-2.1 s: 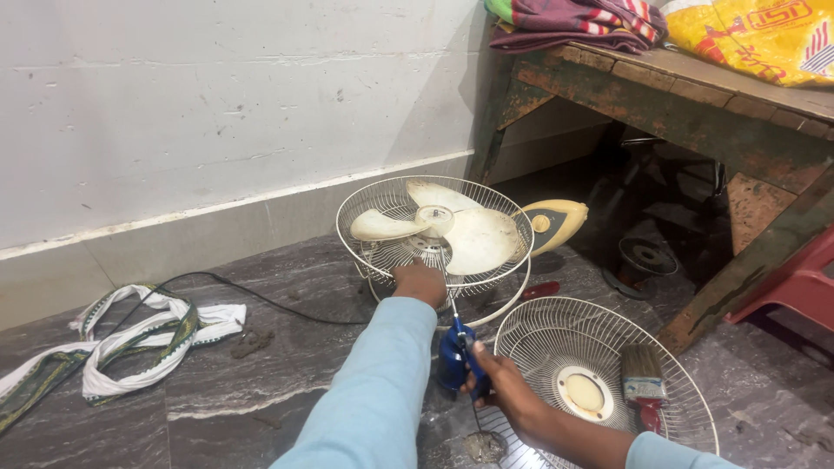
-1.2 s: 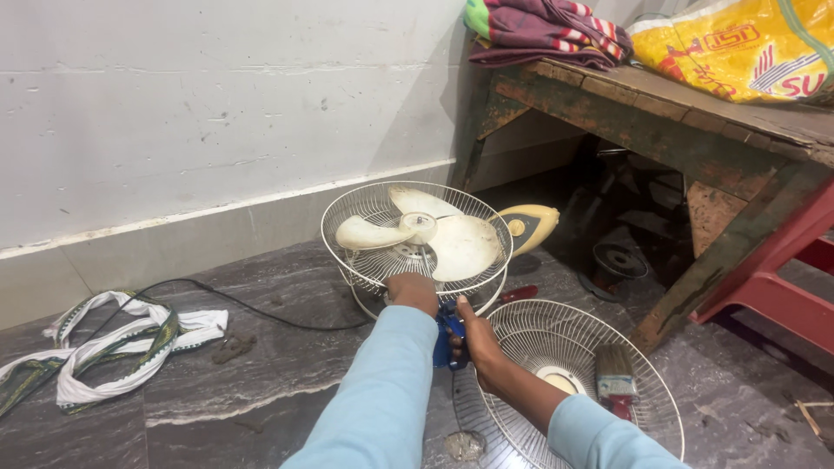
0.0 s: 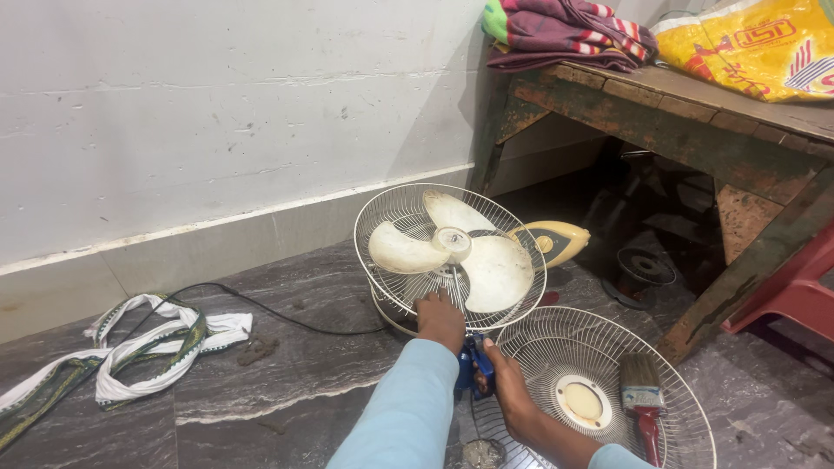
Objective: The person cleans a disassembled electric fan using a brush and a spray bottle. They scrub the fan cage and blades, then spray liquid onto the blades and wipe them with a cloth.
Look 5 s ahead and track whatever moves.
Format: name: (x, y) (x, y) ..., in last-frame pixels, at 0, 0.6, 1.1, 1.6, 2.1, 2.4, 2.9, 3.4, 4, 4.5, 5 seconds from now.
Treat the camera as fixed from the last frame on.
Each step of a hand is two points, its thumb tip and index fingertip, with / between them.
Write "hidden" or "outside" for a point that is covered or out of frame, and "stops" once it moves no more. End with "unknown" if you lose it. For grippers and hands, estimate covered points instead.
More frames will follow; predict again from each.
white table fan with blades and rear cage: (451, 248) (448, 247) (447, 245) (449, 246) (450, 245) (442, 239) (436, 236) (443, 243) stops
blue oil can with long spout: (472, 366) (469, 364) (464, 363) (467, 363) (467, 388) (476, 416) (526, 438) (527, 449) (532, 431) stops
left hand: (452, 325)/(449, 313) (450, 326)/(447, 313) (448, 325)/(445, 310) (450, 326)/(448, 314) (449, 325)/(444, 313) (443, 314)/(441, 308) (437, 301)/(437, 297) (444, 318)/(445, 311) (446, 328)/(446, 324) (441, 325)/(436, 322) (436, 327)/(437, 299)
right hand: (488, 340)/(480, 370) (485, 345)/(475, 366) (476, 347)/(470, 362) (486, 350)/(477, 367) (487, 385)/(474, 403) (507, 416)/(494, 432) (577, 421)/(571, 439) (588, 466)/(573, 448) (592, 377)/(598, 385) (515, 263)/(512, 251) (463, 247)/(445, 219)

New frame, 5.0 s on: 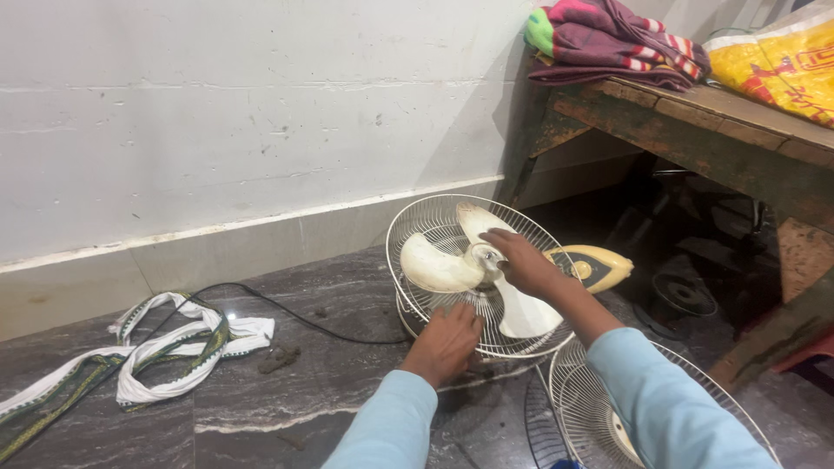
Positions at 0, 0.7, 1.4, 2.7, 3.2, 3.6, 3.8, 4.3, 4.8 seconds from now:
white table fan with blades and rear cage: (483, 263) (481, 262) (478, 264) (500, 281) (495, 276) (495, 274) (495, 274) (500, 274) (499, 265)
left hand: (470, 352)/(472, 322) (476, 343)/(499, 324) (469, 342)/(492, 318) (441, 358)/(493, 360) (447, 348)/(498, 352) (425, 339)/(489, 347) (426, 340)/(489, 345) (426, 342)/(487, 333) (446, 315)/(467, 301)
right hand: (500, 268)/(483, 237) (487, 284)/(476, 236) (493, 281)/(465, 247) (502, 247)/(526, 263) (507, 298)/(483, 251) (518, 298)/(482, 267) (502, 282)/(498, 256) (520, 288)/(537, 262) (632, 361)/(614, 321)

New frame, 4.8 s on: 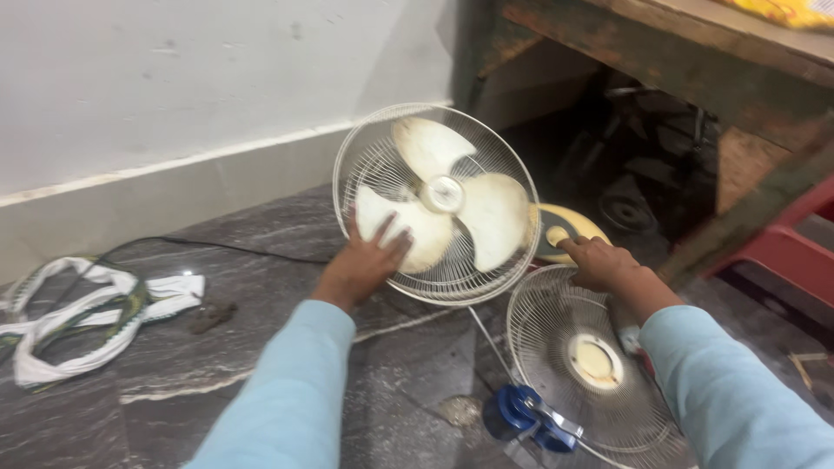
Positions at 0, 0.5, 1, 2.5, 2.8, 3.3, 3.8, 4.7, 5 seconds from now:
white table fan with blades and rear cage: (442, 197) (463, 237) (443, 244) (452, 244) (453, 244) (455, 245) (452, 244) stops
round wire front fan guard: (594, 361) (594, 361) (595, 367) outside outside outside (792, 304) (654, 370) (669, 360)
left hand: (387, 256)/(409, 238) (403, 324)/(468, 329) (413, 323)/(458, 319) (448, 304)/(479, 298) (451, 304)/(479, 300) (441, 306)/(470, 300) (454, 317)/(469, 310) (454, 327)/(481, 322) (476, 293)/(462, 298)
right hand: (576, 284)/(560, 246) (672, 387)/(661, 343) (670, 402)/(707, 346) outside/(833, 386) outside outside outside (797, 371)/(805, 334) (830, 358)/(826, 306)

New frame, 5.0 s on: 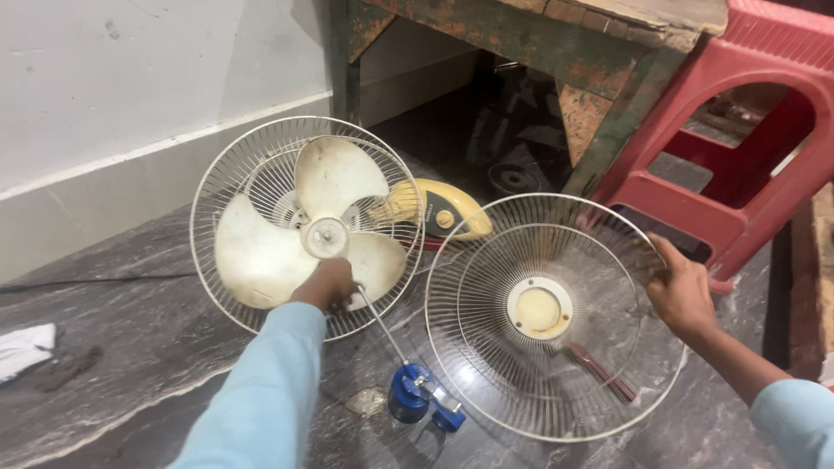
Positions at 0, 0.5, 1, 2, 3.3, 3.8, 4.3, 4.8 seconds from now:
round wire front fan guard: (538, 309) (553, 307) (522, 296) (506, 298) (499, 304) (505, 313) (506, 314) (507, 307)
paintbrush with red handle: (580, 354) (580, 354) (554, 343) (616, 276) (522, 243) (539, 268) (530, 295) (550, 251)
left hand: (362, 282)/(351, 290) (516, 239)/(502, 234) (474, 219)/(457, 226) (450, 229)/(446, 232) (439, 242)/(432, 246) (448, 241)/(442, 246) (455, 246)/(448, 247) (451, 248)/(449, 245)
right hand: (656, 279)/(649, 234) (628, 229)/(621, 200) (589, 373)/(584, 371) (604, 296)/(609, 273) (532, 240)/(520, 231) (548, 262)/(534, 260) (522, 308)/(507, 303) (553, 263)/(540, 251)

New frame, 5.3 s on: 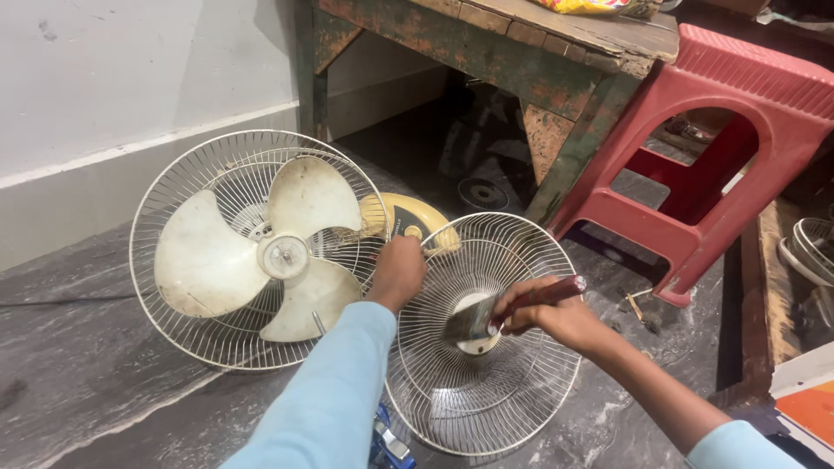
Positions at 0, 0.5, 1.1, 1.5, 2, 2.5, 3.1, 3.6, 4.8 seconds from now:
round wire front fan guard: (476, 324) (474, 325) (471, 314) (475, 308) (466, 315) (467, 318) (463, 315) (491, 270) (508, 313)
paintbrush with red handle: (502, 310) (463, 414) (522, 345) (543, 304) (563, 306) (538, 334) (566, 285) (674, 292) (627, 322)
left hand: (419, 262)/(416, 259) (410, 261)/(411, 262) (409, 251)/(408, 252) (416, 249)/(416, 249) (409, 254)/(405, 253) (405, 254)/(404, 255) (404, 258)/(399, 258) (433, 225)/(438, 205) (402, 289)/(448, 269)
right hand: (516, 321)/(502, 313) (484, 419)/(475, 423) (509, 332)/(518, 355) (538, 301)/(533, 302) (560, 325)/(548, 309) (537, 342)/(529, 347) (569, 290)/(557, 287) (656, 280)/(657, 296) (644, 308)/(635, 315)

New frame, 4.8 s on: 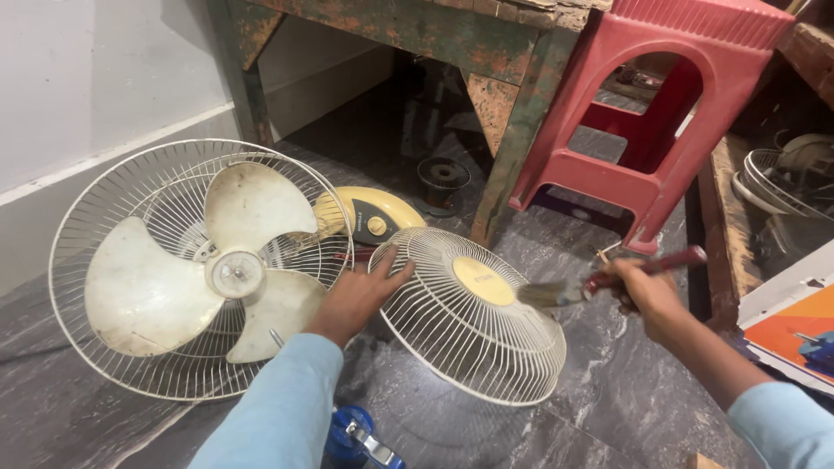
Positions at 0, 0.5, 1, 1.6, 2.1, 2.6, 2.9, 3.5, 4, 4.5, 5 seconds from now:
round wire front fan guard: (478, 294) (475, 299) (479, 300) (487, 304) (488, 303) (481, 305) (485, 298) (483, 302) (486, 300) (488, 300) (495, 305)
paintbrush with red handle: (597, 283) (589, 252) (590, 275) (504, 250) (587, 284) (598, 299) (634, 334) (560, 277) (529, 268) (541, 273) (472, 253)
left hand: (366, 288)/(411, 259) (361, 304)/(404, 275) (365, 308)/(411, 278) (380, 311)/(422, 281) (379, 307)/(427, 280) (373, 309)/(415, 282) (381, 304)/(418, 275) (378, 307)/(424, 276) (384, 298)/(428, 275) (384, 296)/(428, 274) (399, 301)/(433, 277)
right hand: (612, 266)/(604, 275) (607, 234)/(598, 239) (583, 271)/(581, 284) (504, 246)/(496, 242) (576, 283)/(587, 288) (616, 284)/(607, 292) (635, 318)/(637, 334) (570, 271)/(562, 271) (535, 263)/(528, 258) (547, 269)/(539, 271) (489, 253)/(475, 246)

